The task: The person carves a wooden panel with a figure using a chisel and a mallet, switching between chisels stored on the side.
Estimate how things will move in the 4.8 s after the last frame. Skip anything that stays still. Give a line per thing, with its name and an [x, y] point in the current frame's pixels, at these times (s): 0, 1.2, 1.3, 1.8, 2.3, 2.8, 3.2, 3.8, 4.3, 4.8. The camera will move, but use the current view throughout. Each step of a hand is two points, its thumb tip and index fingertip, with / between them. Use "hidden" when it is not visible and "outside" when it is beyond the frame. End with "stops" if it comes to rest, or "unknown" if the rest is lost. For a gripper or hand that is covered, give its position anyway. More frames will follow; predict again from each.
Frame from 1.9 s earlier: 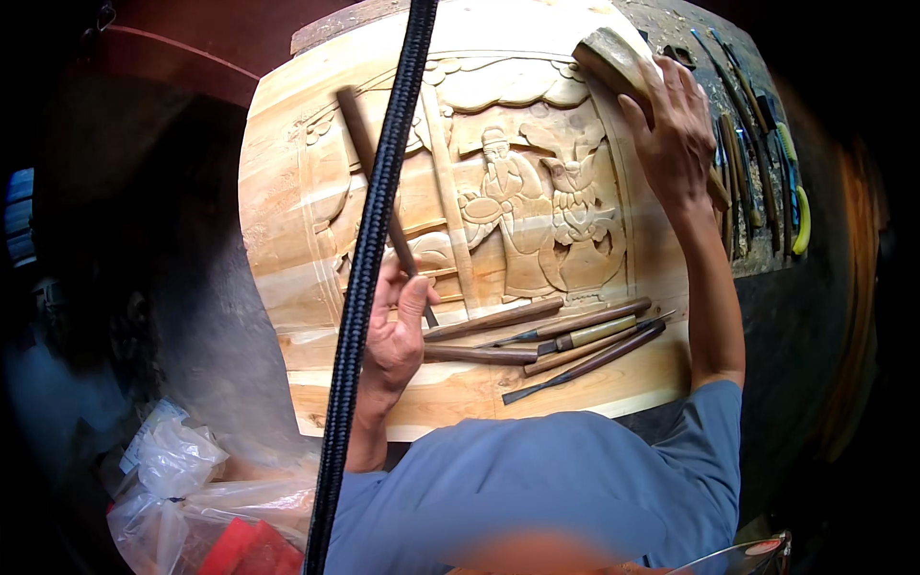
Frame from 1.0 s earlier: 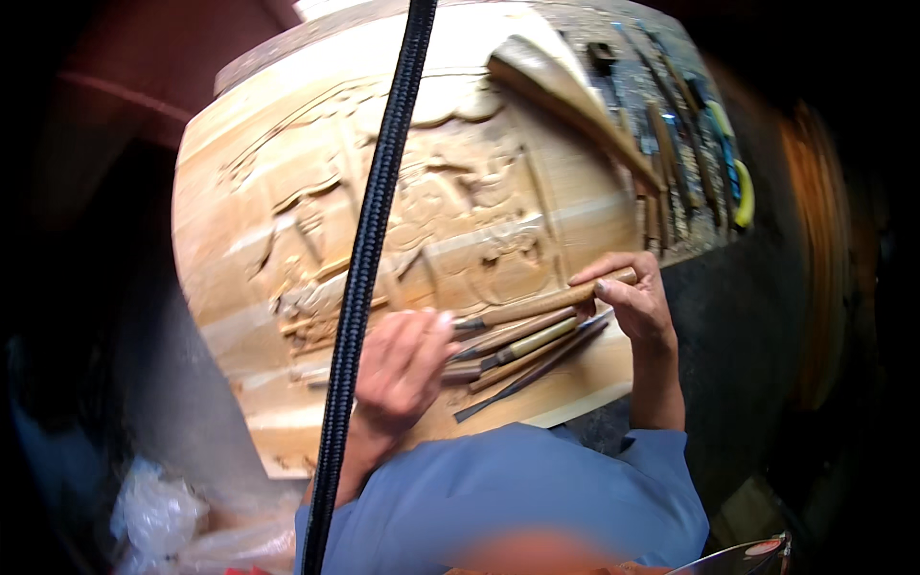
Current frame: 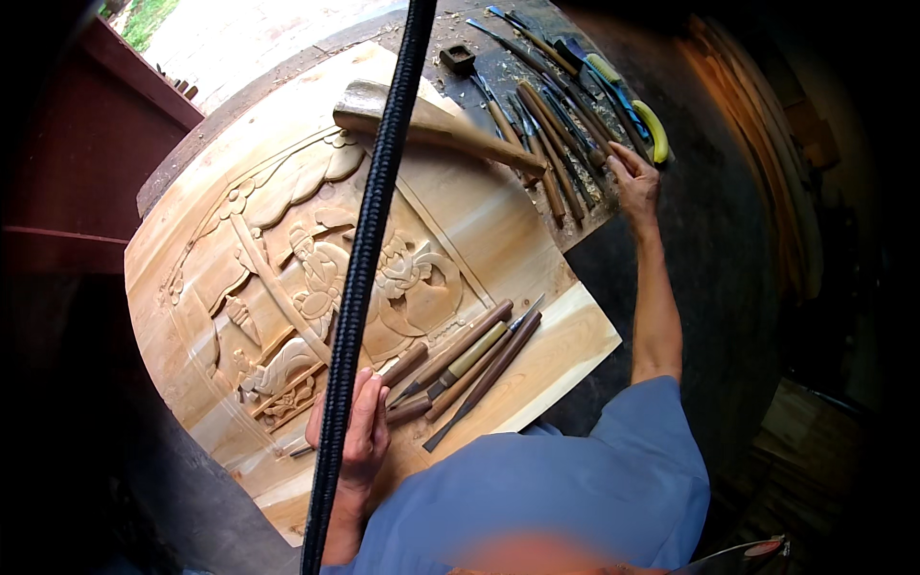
wooden mallet: [436, 129] [436, 129] [436, 129] [436, 129] [417, 115] [432, 116] stops
long narrow gouge with brown handle: [395, 415] [395, 415] [395, 415] [395, 415] [382, 420] [200, 433] [220, 292] [221, 262] [226, 258] [232, 245]
left hand: [379, 389]/[376, 379] [295, 398]/[280, 387] [285, 400]/[269, 390] [261, 454]/[252, 447] [343, 451]/[337, 430] [230, 430]/[216, 414] [293, 307]/[277, 283] [315, 277]/[304, 264] [321, 276]/[311, 263] [326, 276]/[318, 265]
right hand: [610, 158]/[611, 142] [560, 119]/[552, 105] [547, 118]/[539, 104] [468, 152]/[453, 128] [468, 152]/[458, 121] [448, 136]/[447, 98] stops

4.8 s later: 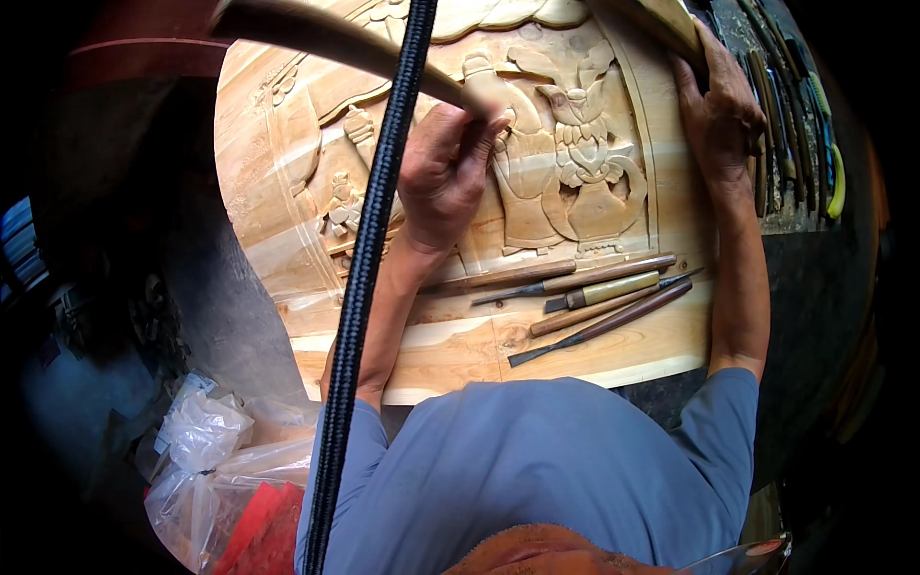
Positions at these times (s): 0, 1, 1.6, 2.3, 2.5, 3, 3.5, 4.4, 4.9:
wooden mallet: [676, 32] hidden hidden [678, 52] stops
long narrow gouge with brown handle: [377, 55] [573, 90] [573, 82] [286, 160] [293, 170] [313, 164] [355, 167] [481, 303] [469, 333]
left hand: [499, 123]/[495, 106] [536, 125]/[523, 106] [537, 124]/[524, 110] [396, 172]/[390, 158] [401, 183]/[393, 169] [416, 184]/[409, 172] [435, 242]/[435, 233] [446, 340]/[445, 327] [429, 344]/[426, 337]

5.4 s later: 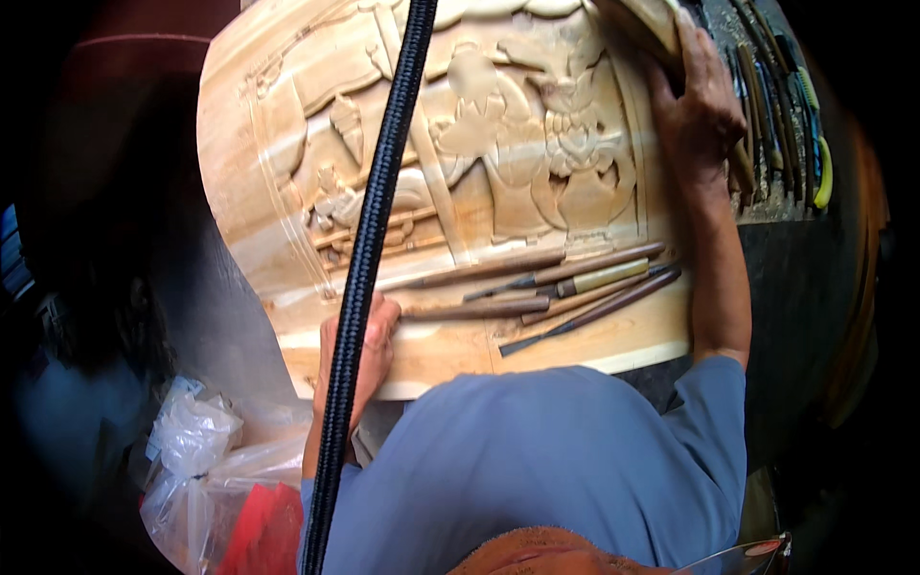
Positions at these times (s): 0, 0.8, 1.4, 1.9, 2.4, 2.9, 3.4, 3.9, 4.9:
left hand: [390, 323]/[390, 320] [436, 316]/[428, 299] [496, 301]/[504, 286] [505, 295]/[513, 283] [465, 289]/[457, 281] [521, 335]/[508, 321] [529, 342]/[508, 335] [521, 331]/[506, 333] [545, 323]/[539, 307]
right hand: [651, 56]/[676, 15] [656, 66]/[685, 30] [659, 50]/[684, 21] [651, 58]/[678, 18] [642, 46]/[668, 4] [640, 40]/[667, 1] [681, 146]/[706, 111] [666, 177]/[682, 146] [648, 189]/[659, 164]

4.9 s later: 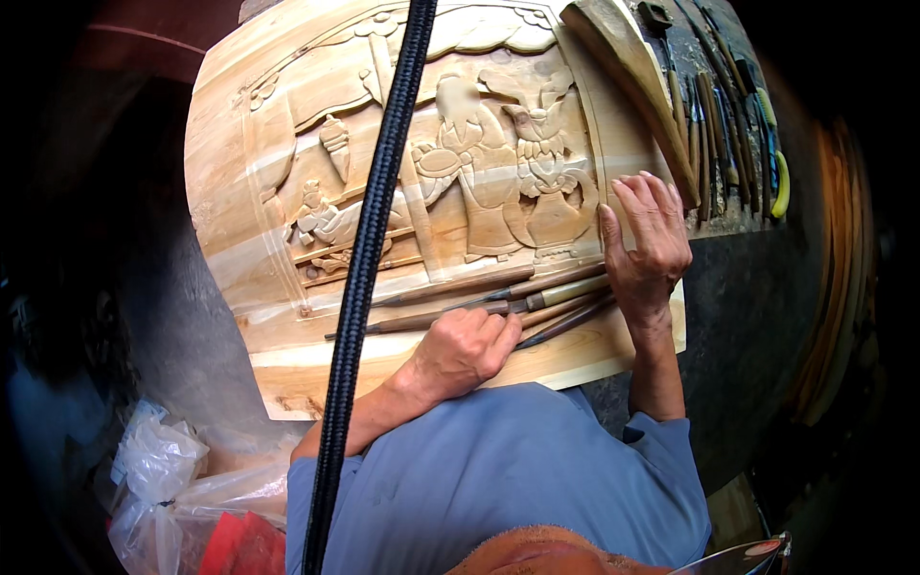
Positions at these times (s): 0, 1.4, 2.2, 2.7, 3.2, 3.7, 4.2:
wooden mallet: [645, 93] [645, 93] [645, 93] [645, 93] [645, 93] [643, 90] [789, 203]
flat chisel with dark reddish handle: [568, 321] [568, 321] [568, 321] [568, 321] [573, 321] [559, 315] [631, 339]
left hand: [515, 337]/[509, 322] [473, 346]/[483, 329] [394, 334]/[390, 318] [456, 345]/[461, 331] [532, 357]/[526, 338] [507, 343]/[500, 332] [548, 332]/[575, 312]
right hand: [609, 207]/[619, 183] [614, 221]/[615, 199] [636, 182]/[641, 159] [639, 210]/[642, 196] [682, 191]/[699, 174] [642, 123]/[670, 93] [770, 221]/[789, 182]

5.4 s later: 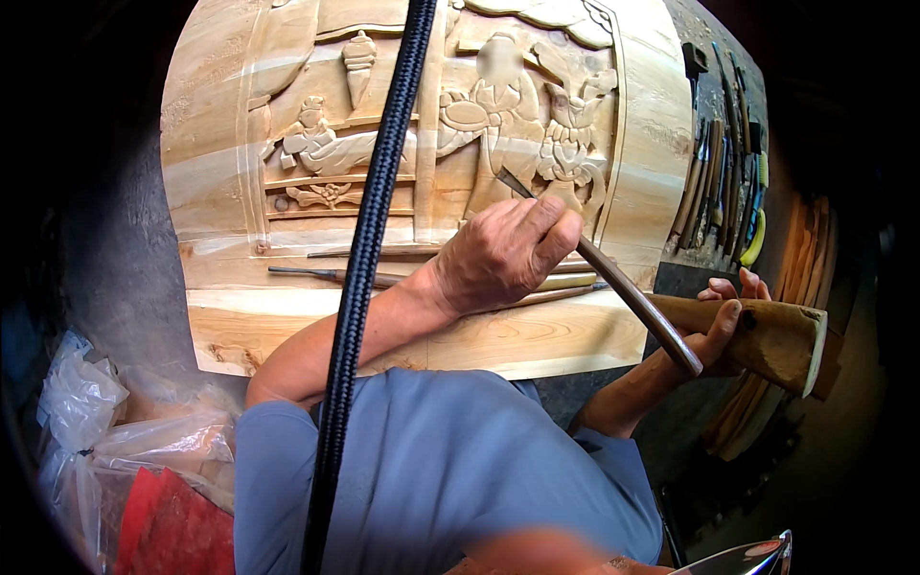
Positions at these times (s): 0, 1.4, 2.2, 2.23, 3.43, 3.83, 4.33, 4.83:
wooden mallet: [740, 333] [780, 381] [785, 323] [783, 325] [733, 319] [712, 270] [673, 171] [657, 119]
flat chisel with dark reddish handle: [604, 269] [633, 229] [631, 223] [633, 223] [329, 255] [318, 130] [298, 117] [387, 114]
left hand: [547, 236]/[569, 218] [550, 202]/[572, 183] [551, 199]/[568, 181] [553, 201]/[569, 185] [499, 200]/[488, 186] [445, 146]/[414, 128] [407, 150]/[376, 120] [432, 210]/[416, 177]
right hand: [734, 297]/[756, 282] [763, 306]/[798, 319] [760, 299]/[790, 301] [760, 303]/[790, 305] [716, 286]/[750, 286] [675, 251]/[718, 249] [650, 160]/[693, 139] [630, 98]/[680, 80]

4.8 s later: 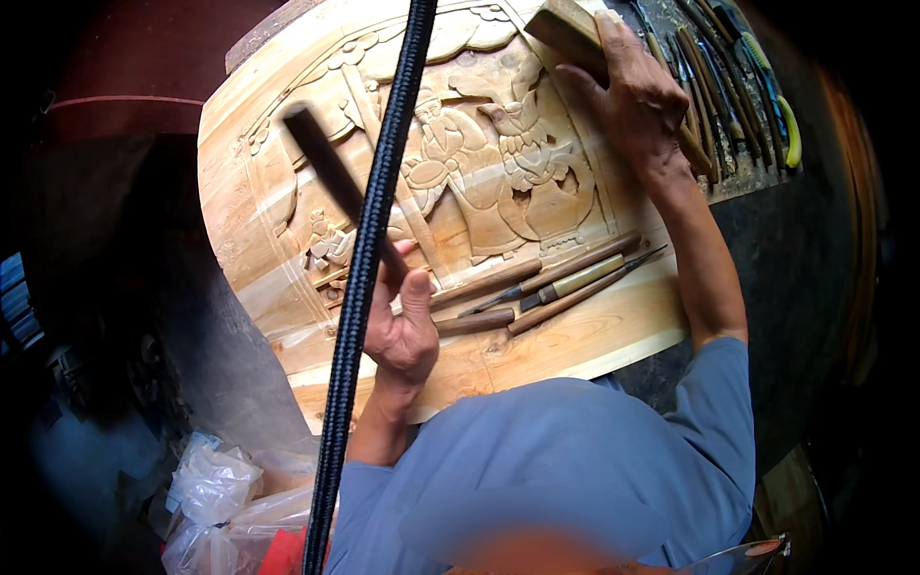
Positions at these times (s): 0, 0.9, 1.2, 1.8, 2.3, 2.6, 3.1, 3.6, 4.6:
wooden mallet: [607, 69] [613, 87] stops
flat chisel with dark reddish handle: [359, 208] [589, 280] [732, 111] [714, 94] hidden hidden hidden hidden hidden
flat chisel with shiny blade: hidden hidden hidden hidden hidden hidden hidden [688, 84] [554, 244]
left hand: [421, 268]/[405, 244] [556, 278]/[575, 250] [510, 253]/[511, 229] [489, 276]/[495, 259] [487, 275]/[493, 259] [483, 277]/[489, 262] [503, 293]/[505, 276] [510, 292]/[515, 277] [487, 265]/[511, 234]
right hand: [571, 65]/[597, 17] [614, 306]/[620, 290] [733, 170]/[732, 175] [733, 143]/[743, 143] [720, 118]/[724, 122] [691, 117]/[695, 116] [659, 95]/[670, 99] [658, 64]/[668, 73] [559, 252]/[570, 258]

